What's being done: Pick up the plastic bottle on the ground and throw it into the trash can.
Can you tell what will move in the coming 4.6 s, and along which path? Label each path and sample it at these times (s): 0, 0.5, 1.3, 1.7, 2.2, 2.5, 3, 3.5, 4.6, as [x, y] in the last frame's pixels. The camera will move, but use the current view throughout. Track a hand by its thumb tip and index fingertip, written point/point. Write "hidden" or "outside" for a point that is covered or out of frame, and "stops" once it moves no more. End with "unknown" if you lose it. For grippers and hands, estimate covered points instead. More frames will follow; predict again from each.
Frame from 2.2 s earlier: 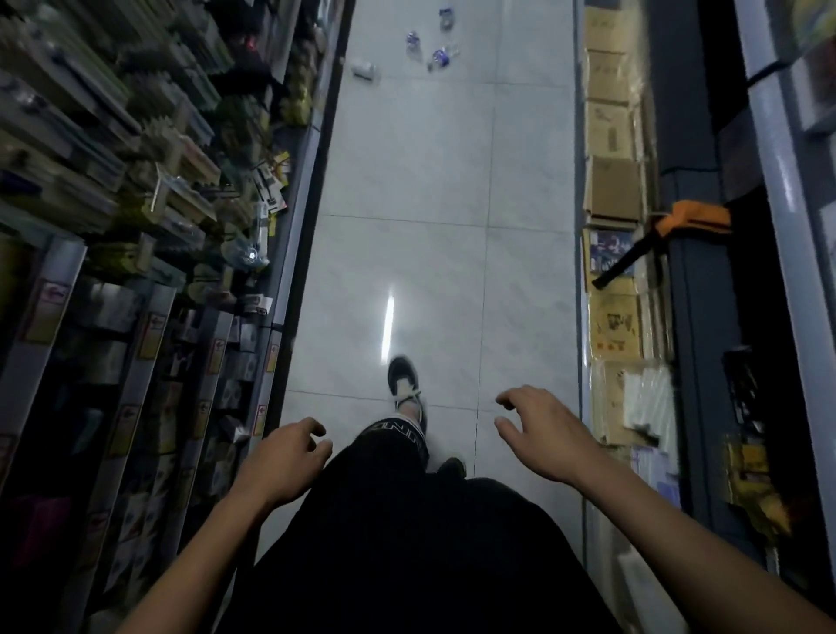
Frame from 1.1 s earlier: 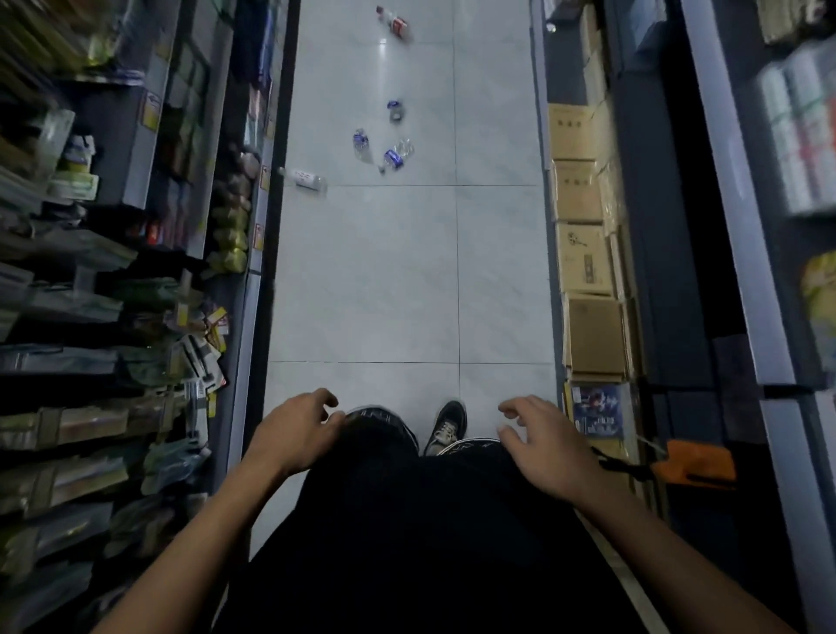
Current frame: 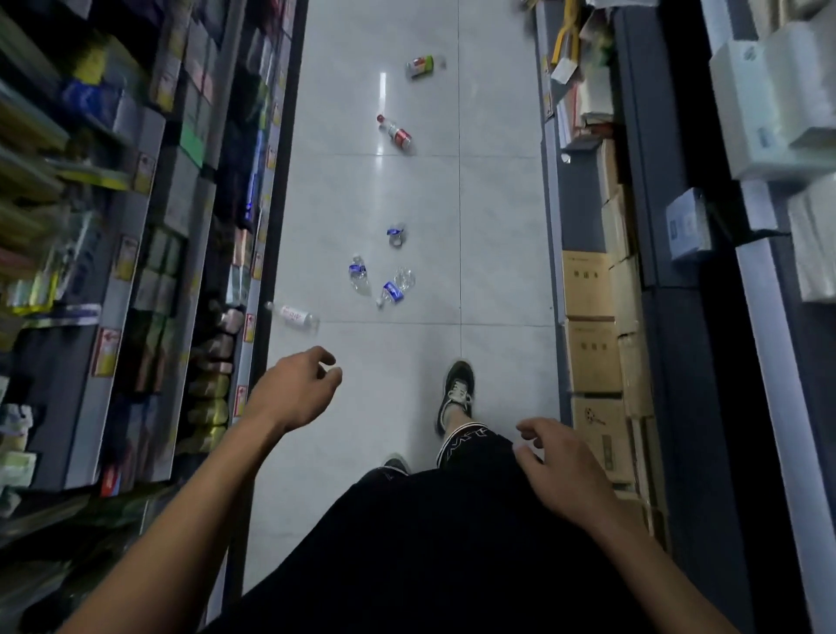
clear bottle with blue label: [358, 273] [358, 273] [358, 273] [358, 273] [361, 269] [357, 252] [297, 211] [230, 270] [444, 326]
dented clear bottle with blue label: [396, 289] [396, 289] [396, 289] [396, 289] [393, 276] [387, 255] [339, 192] [260, 170] [322, 282]
left hand: [338, 364]/[334, 358] [340, 317]/[334, 322] [329, 214]/[331, 219] [363, 257]/[351, 255] [368, 269]/[356, 267] [363, 253]/[352, 253] [298, 216]/[287, 217] [240, 266]/[223, 273] [455, 306]/[458, 325]
right hand: [519, 436]/[517, 422] [471, 237]/[468, 234] [384, 210]/[389, 221] [382, 272]/[397, 279] [381, 280]/[402, 280] [379, 259]/[391, 258] [340, 195]/[350, 187] [274, 167]/[264, 160] [339, 257]/[307, 289]

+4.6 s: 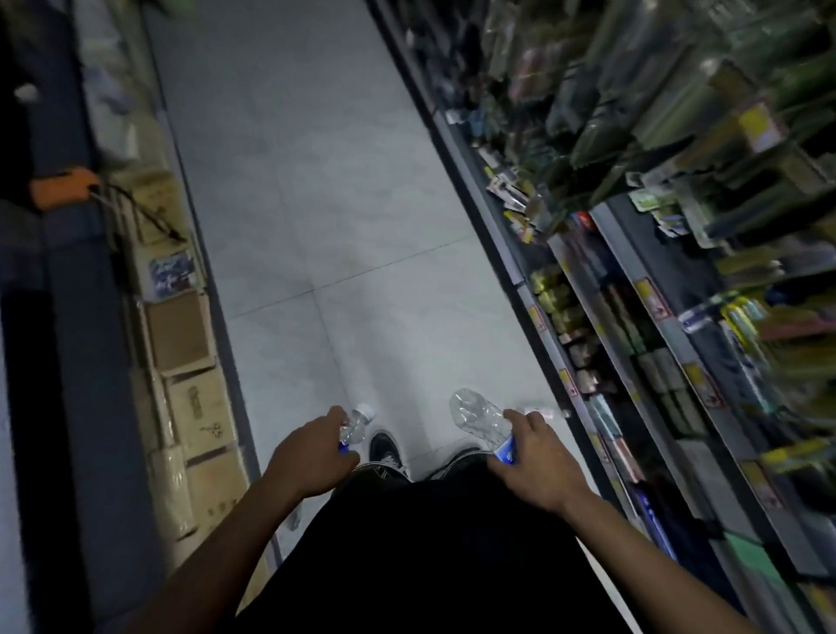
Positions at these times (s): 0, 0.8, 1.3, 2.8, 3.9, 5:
clear bottle with blue label: [350, 430] [307, 339] [235, 277] outside outside outside
dented clear bottle with blue label: [486, 424] [438, 288] [340, 144] outside outside outside
left hand: [344, 455]/[336, 437] [321, 353]/[306, 346] [250, 290]/[237, 283] outside outside outside
right hand: [481, 456]/[497, 412] [446, 315]/[452, 282] [359, 177]/[364, 152] outside outside outside

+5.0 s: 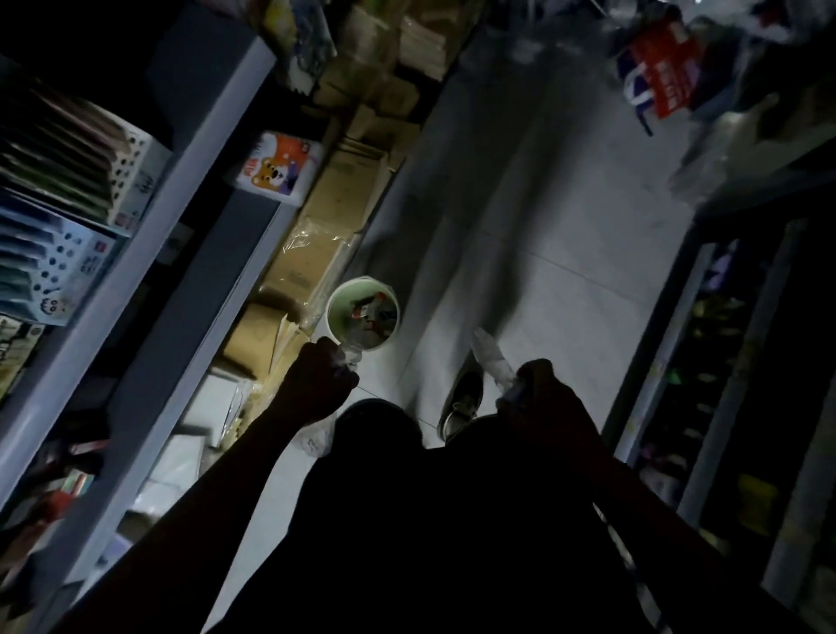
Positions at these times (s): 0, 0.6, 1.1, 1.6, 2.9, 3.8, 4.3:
clear bottle with blue label: [342, 363] [320, 310] [353, 295] [361, 281] hidden hidden hidden
dented clear bottle with blue label: [496, 363] [376, 275] [366, 295] [358, 296] hidden hidden hidden
left hand: [344, 371]/[338, 360] [334, 298]/[319, 295] [354, 308]/[343, 298] [352, 324]/[348, 322] [492, 546]/[484, 547] [514, 627]/[517, 625] outside
right hand: [493, 396]/[513, 374] [387, 301]/[391, 303] [369, 317]/[372, 320] [383, 330]/[393, 337] [444, 434]/[433, 427] [387, 549]/[374, 541] outside

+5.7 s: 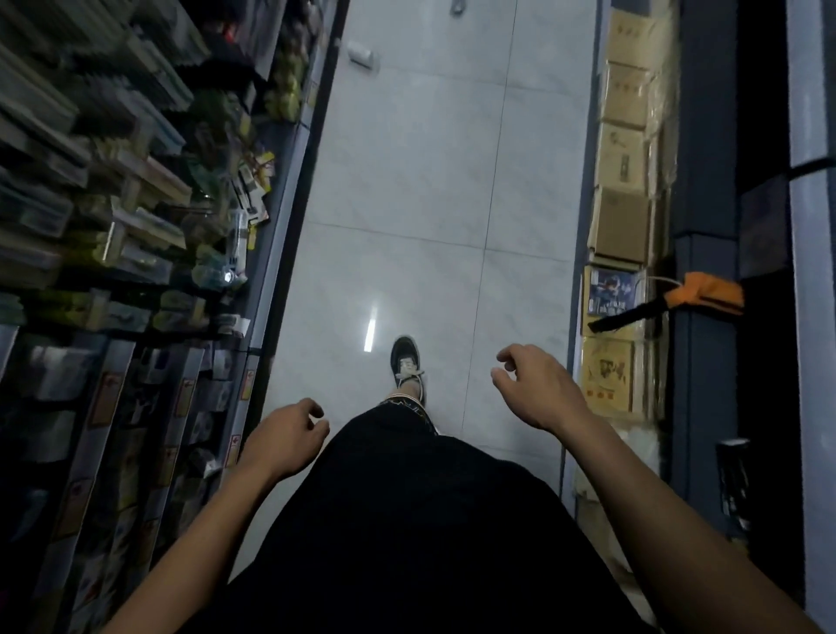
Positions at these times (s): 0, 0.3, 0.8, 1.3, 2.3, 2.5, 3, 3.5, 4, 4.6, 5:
crushed small bottle with blue label: [457, 7] [457, 7] [457, 7] [457, 7] [457, 7] [457, 7] [457, 7] [457, 7] [445, 11] [406, 39] [424, 10]
clear bottle with white and red label: [359, 55] [359, 55] [359, 55] [359, 55] [359, 55] [359, 55] [359, 55] [359, 55] [359, 55] [354, 51] [375, 12]
left hand: [325, 416]/[321, 412] [362, 258]/[358, 257] [429, 72]/[423, 81] outside outside outside outside outside [417, 16]/[416, 20] [369, 47]/[345, 48] [385, 7]/[369, 6]
right hand: [496, 366]/[500, 355] [519, 278]/[524, 277] [569, 112]/[568, 119] outside outside outside outside outside [441, 6]/outside [405, 34]/[398, 23] outside

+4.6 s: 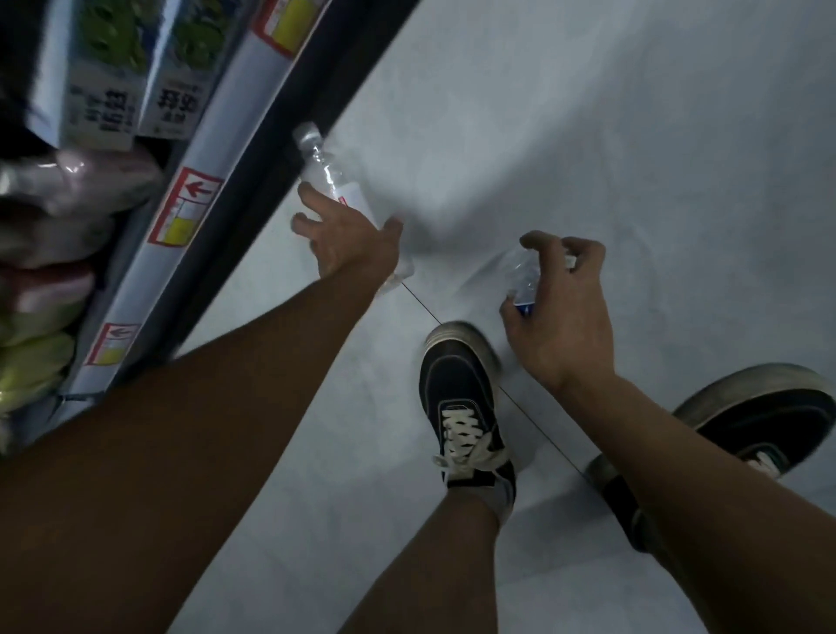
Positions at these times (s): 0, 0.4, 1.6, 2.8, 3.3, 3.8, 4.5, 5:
crushed small bottle with blue label: [525, 281] [577, 419] hidden hidden hidden outside outside outside
clear bottle with white and red label: [347, 203] [384, 274] hidden hidden outside outside outside outside
left hand: [395, 222]/[311, 193] [412, 321]/[357, 263] unknown
right hand: [512, 305]/[528, 246] [562, 457]/[576, 381] unknown

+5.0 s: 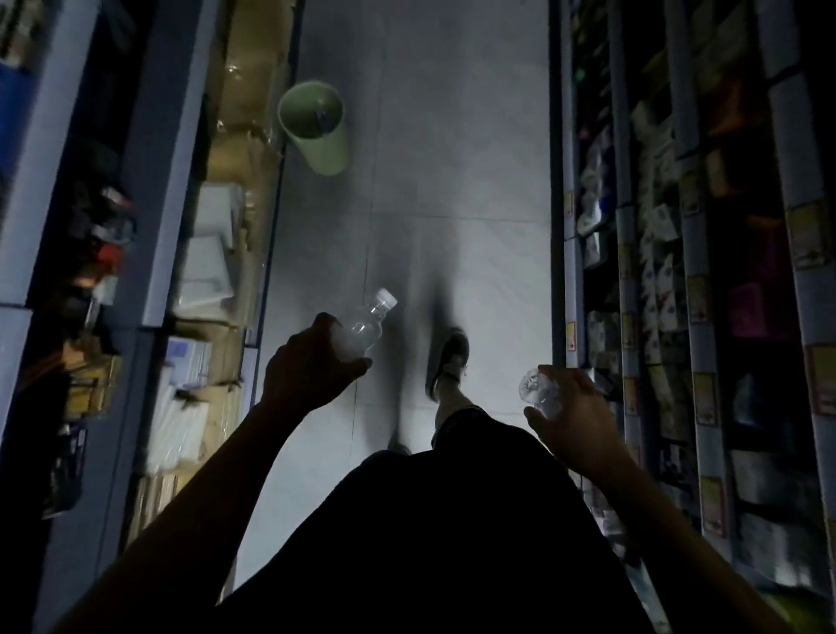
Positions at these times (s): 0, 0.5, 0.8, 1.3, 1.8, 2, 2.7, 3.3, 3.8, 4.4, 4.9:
crushed small bottle with blue label: [539, 391] [503, 124] [433, 8] outside outside outside [304, 71] [310, 68] hidden hidden hidden
clear bottle with white and red label: [355, 333] [337, 191] [290, 112] outside outside outside [295, 89] [289, 61] hidden hidden hidden
left hand: [375, 362]/[340, 332] [359, 210]/[321, 204] [315, 134]/[279, 132] outside outside outside [301, 91]/[288, 96] [287, 73]/[281, 78] outside/[267, 1] [342, 15]/[330, 38] [509, 38]/[505, 73]
right hand: [529, 416]/[539, 374] [493, 165]/[495, 135] [435, 60]/[438, 35] outside outside outside [306, 108]/[313, 109] [313, 92]/[316, 96] outside outside [416, 6]/[402, 30]

